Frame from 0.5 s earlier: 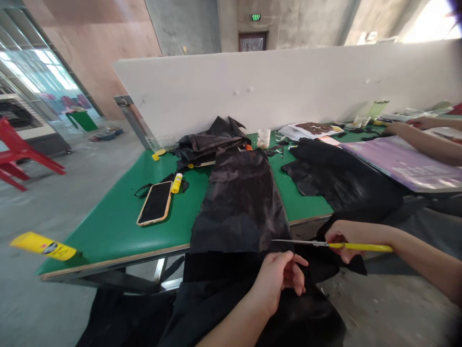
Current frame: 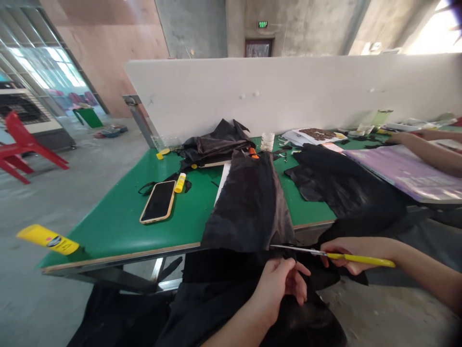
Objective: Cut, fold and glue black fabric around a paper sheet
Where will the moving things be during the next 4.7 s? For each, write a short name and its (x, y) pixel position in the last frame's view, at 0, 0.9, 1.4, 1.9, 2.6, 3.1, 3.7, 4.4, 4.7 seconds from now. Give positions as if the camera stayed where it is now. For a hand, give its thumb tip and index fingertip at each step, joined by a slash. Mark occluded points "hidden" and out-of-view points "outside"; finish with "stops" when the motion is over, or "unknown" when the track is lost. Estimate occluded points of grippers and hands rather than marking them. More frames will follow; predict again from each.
scissors with yellow and red handles: (332, 255) (332, 254) (320, 254) (317, 260) (317, 260) (314, 262) (304, 256) (301, 258) (300, 258)
left hand: (295, 259)/(310, 277) (294, 263)/(309, 283) (292, 260)/(308, 278) (292, 263)/(309, 282) (260, 249)/(267, 268) (260, 251)/(270, 272) (260, 254)/(270, 274) (258, 260)/(268, 281) (264, 265)/(275, 289)
right hand: (346, 279)/(328, 267) (350, 273)/(327, 269) (331, 269)/(321, 271) (325, 275)/(323, 276) (326, 275)/(321, 277) (327, 280)/(312, 282) (312, 271)/(310, 270) unknown

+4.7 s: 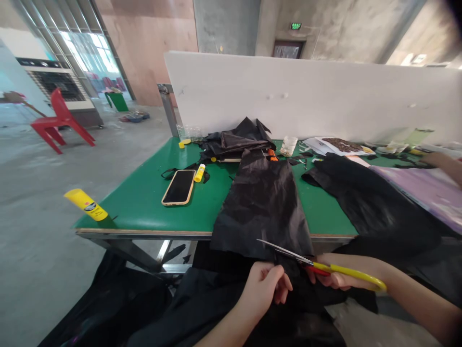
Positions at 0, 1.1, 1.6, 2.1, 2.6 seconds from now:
scissors with yellow and red handles: (320, 267) hidden (304, 265) (295, 267) (289, 269)
narrow black fabric strip: (280, 264) (260, 265) (260, 258) (257, 264) (259, 271)
left hand: (282, 266)/(292, 292) (273, 286)/(276, 316) (259, 256)/(257, 276) (258, 265)/(257, 282) (262, 270)/(259, 291)

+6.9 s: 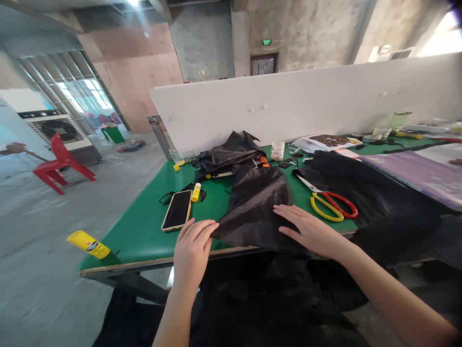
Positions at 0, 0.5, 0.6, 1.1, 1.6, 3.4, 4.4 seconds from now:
shiny black fabric piece: (260, 209) (265, 213) (268, 214) (277, 226) (292, 240) (267, 230) (260, 230)
left hand: (207, 234)/(220, 224) (221, 240)/(219, 218) (223, 240)/(220, 219) (241, 274)/(239, 247) (244, 261)/(249, 254) (230, 251)/(235, 252) (235, 189)/(232, 184)
right hand: (283, 230)/(273, 210) (304, 215)/(303, 217) (311, 221)/(318, 237) (320, 233)/(319, 245) unknown

